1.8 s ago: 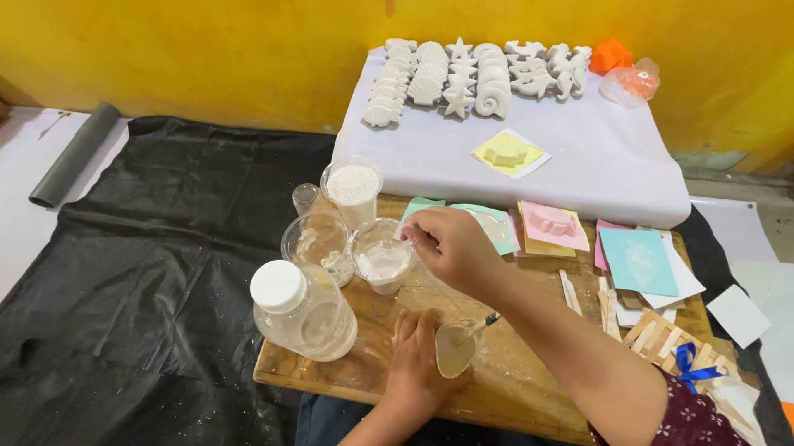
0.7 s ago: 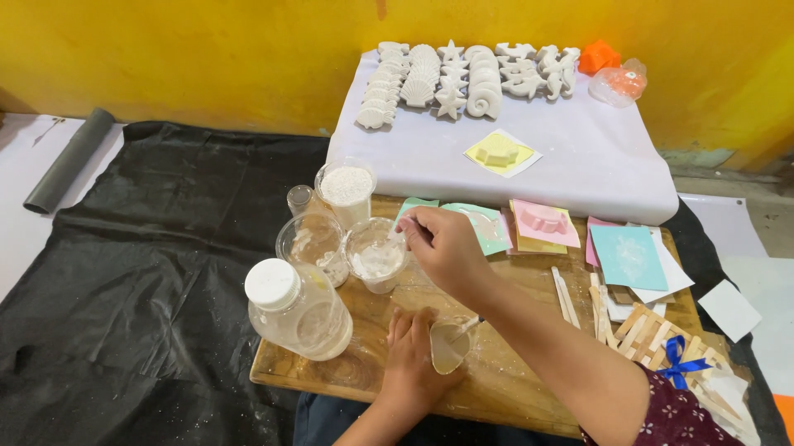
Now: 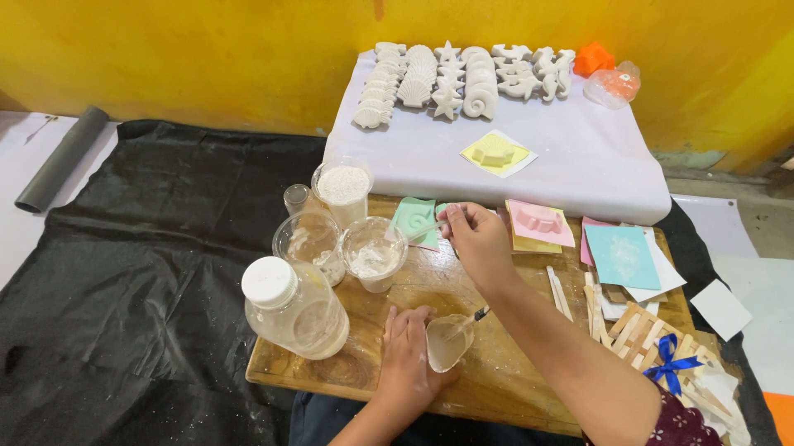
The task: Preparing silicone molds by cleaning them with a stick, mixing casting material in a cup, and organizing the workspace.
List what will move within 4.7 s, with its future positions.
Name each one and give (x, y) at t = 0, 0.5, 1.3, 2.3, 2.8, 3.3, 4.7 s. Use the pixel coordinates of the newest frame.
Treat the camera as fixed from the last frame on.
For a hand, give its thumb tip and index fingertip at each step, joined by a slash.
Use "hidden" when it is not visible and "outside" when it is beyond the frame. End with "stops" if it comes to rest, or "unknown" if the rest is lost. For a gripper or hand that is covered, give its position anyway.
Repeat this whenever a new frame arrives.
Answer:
dark-tipped stirring stick: (469, 321) (469, 321) (469, 321) (464, 346) (458, 347) (451, 359) (461, 360)
clear plastic spoon: (423, 232) (465, 281) (422, 235) hidden hidden hidden hidden
right hand: (452, 206)/(441, 223) (529, 242)/(513, 263) (462, 219)/(447, 229) (498, 335)/(477, 337) (507, 339)/(477, 342) (499, 341)/(474, 357) (495, 322)/(486, 343)

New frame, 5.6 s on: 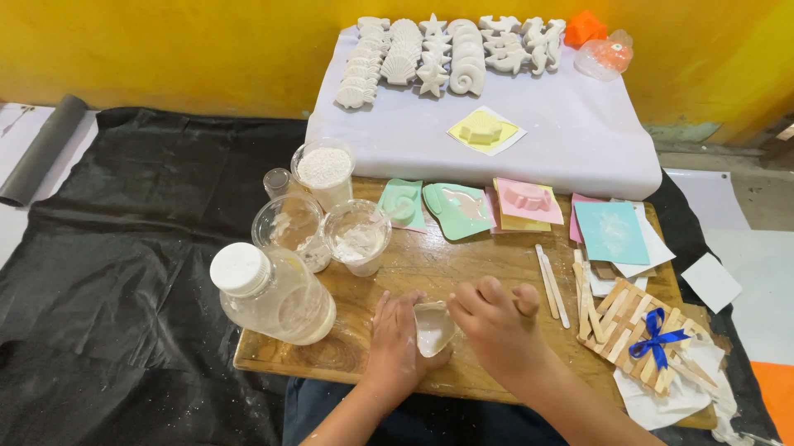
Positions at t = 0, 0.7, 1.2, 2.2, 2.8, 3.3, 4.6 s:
dark-tipped stirring stick: (444, 334) hidden hidden (434, 305) (434, 305) (434, 305) (448, 335)
clear plastic spoon: hidden hidden hidden (414, 247) (386, 218) stops
green spiral shell silicone mold: (401, 204) (401, 204) (401, 204) (401, 204) (387, 189) (488, 240) (526, 293)
left hand: (451, 350)/(422, 299) (448, 353)/(420, 298) (449, 349)/(416, 295) (450, 358)/(420, 299) (452, 350)/(421, 296) (451, 346)/(424, 297) (451, 354)/(441, 310)
right hand: (490, 311)/(471, 322) (471, 326)/(453, 338) (476, 317)/(455, 332) (441, 249)/(439, 251) (399, 218)/(381, 189) (512, 254)/(496, 212) (485, 321)/(474, 329)

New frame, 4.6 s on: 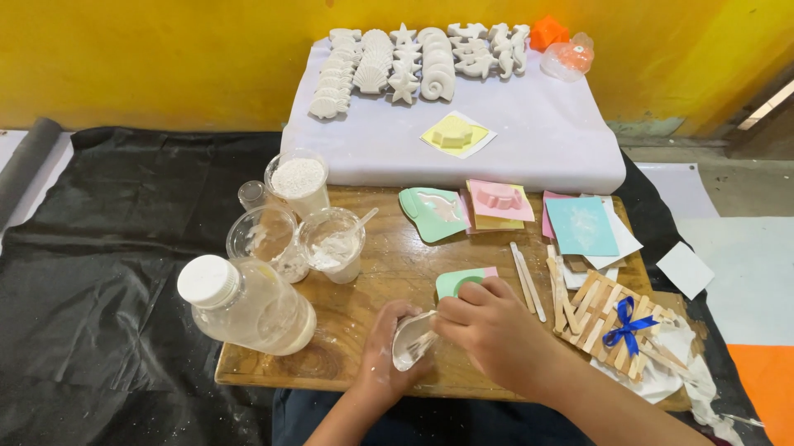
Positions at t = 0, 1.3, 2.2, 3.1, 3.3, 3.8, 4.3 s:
small plastic mixing cup: (412, 342) (441, 349) (441, 335) (445, 308) (445, 302) stops
dark-tipped stirring stick: (424, 339) hidden (466, 333) (463, 293) (458, 303) (457, 298) (462, 292)
left hand: (429, 358)/(417, 315) (471, 367)/(453, 329) (462, 357)/(447, 317) (454, 328)/(450, 298) (450, 329)/(446, 303) (451, 327)/(447, 296) (455, 325)/(445, 282)
right hand: (458, 323)/(447, 332) (487, 325)/(459, 327) (505, 305)/(494, 324) (537, 270)/(490, 289) (490, 275)/(476, 295) (495, 275)/(475, 293) (484, 276)/(485, 288)

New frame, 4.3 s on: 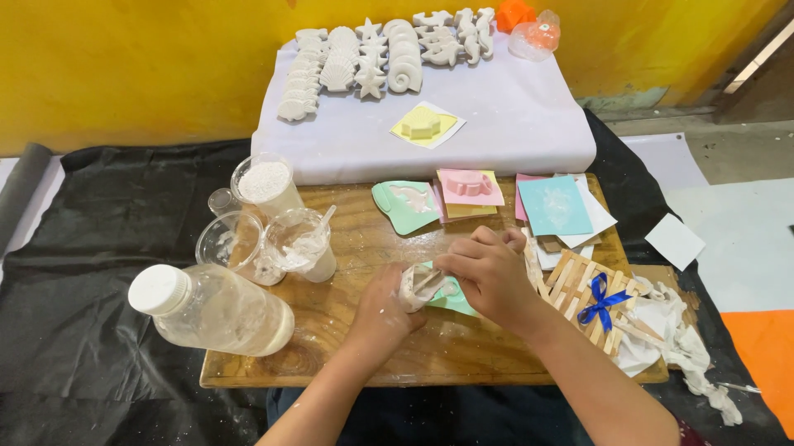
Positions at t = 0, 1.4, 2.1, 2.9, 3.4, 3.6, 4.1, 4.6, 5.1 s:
small plastic mixing cup: (418, 287) (420, 287) (418, 288) (392, 305) (350, 316) (337, 310) (343, 304) stops
dark-tipped stirring stick: (428, 281) (428, 270) (425, 271) (363, 310) (289, 292) stops
clear plastic spoon: (319, 228) (319, 228) (319, 228) (319, 228) (319, 220) (306, 232) (330, 221) (339, 266) (322, 215)
left hand: (424, 314)/(414, 272) (423, 311)/(416, 273) (426, 314)/(412, 274) (410, 319)/(394, 297) (367, 335)/(348, 294) (352, 325)/(341, 290) (364, 319)/(336, 281) (363, 310)/(339, 278) (362, 310)/(339, 278)
right hand: (444, 263)/(447, 275) (449, 255)/(442, 265) (446, 254)/(447, 265) (428, 273)/(400, 295) (321, 221)/(318, 213) (313, 216)/(326, 239) (354, 188)/(347, 206) (357, 246)/(361, 259) (320, 210)/(325, 216)

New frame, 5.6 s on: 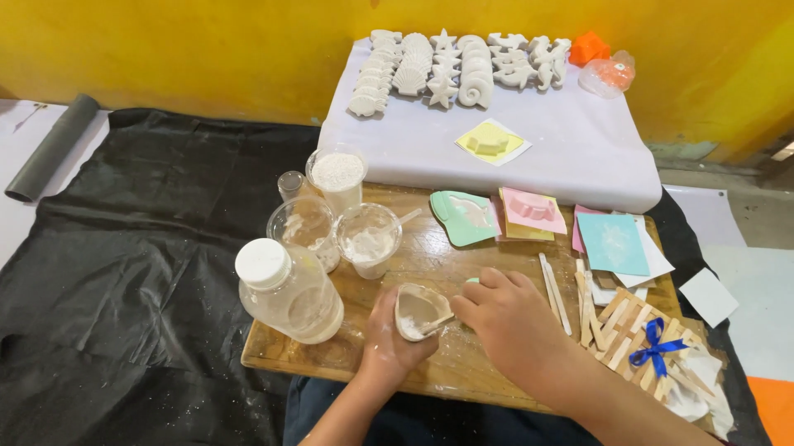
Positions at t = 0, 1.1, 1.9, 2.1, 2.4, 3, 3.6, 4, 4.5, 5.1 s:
small plastic mixing cup: (421, 312) (449, 312) (461, 310) (462, 309) (467, 308) (467, 307) (470, 305) (464, 306) (473, 305) (477, 307)
dark-tipped stirring stick: (438, 322) (490, 319) (501, 310) (504, 298) (512, 320) (511, 303) (515, 286) (510, 312) (519, 311) (525, 301)
left hand: (436, 334)/(416, 298) (465, 330)/(454, 298) (470, 324)/(467, 310) (471, 327)/(469, 303) (476, 332)/(473, 295) (475, 320)/(473, 297) (476, 328)/(473, 292) (475, 335)/(463, 293) (479, 332)/(470, 294) (480, 341)/(475, 292)
right hand: (485, 314)/(471, 321) (522, 302)/(498, 307) (519, 289)/(491, 301) (545, 301)/(504, 296) (528, 295)/(505, 313) (539, 282)/(501, 299) (544, 272)/(502, 280) (528, 286)/(508, 303) (545, 288)/(518, 308) (530, 283)/(513, 298)

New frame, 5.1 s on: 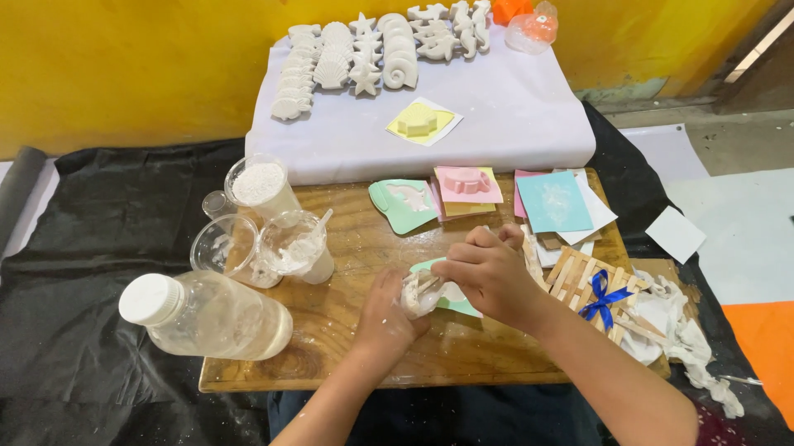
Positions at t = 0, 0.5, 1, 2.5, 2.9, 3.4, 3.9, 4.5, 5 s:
dark-tipped stirring stick: (428, 285) (434, 279) (434, 270) (442, 284) (440, 283) (443, 286) (442, 282) (440, 269) (439, 272)
right hand: (455, 262)/(441, 280) (460, 259)/(443, 274) (451, 259)/(447, 267) (458, 264)/(458, 279) (459, 265)/(461, 279) (456, 266)/(459, 281) (453, 265)/(455, 280) (460, 254)/(449, 263) (459, 260)/(453, 267)

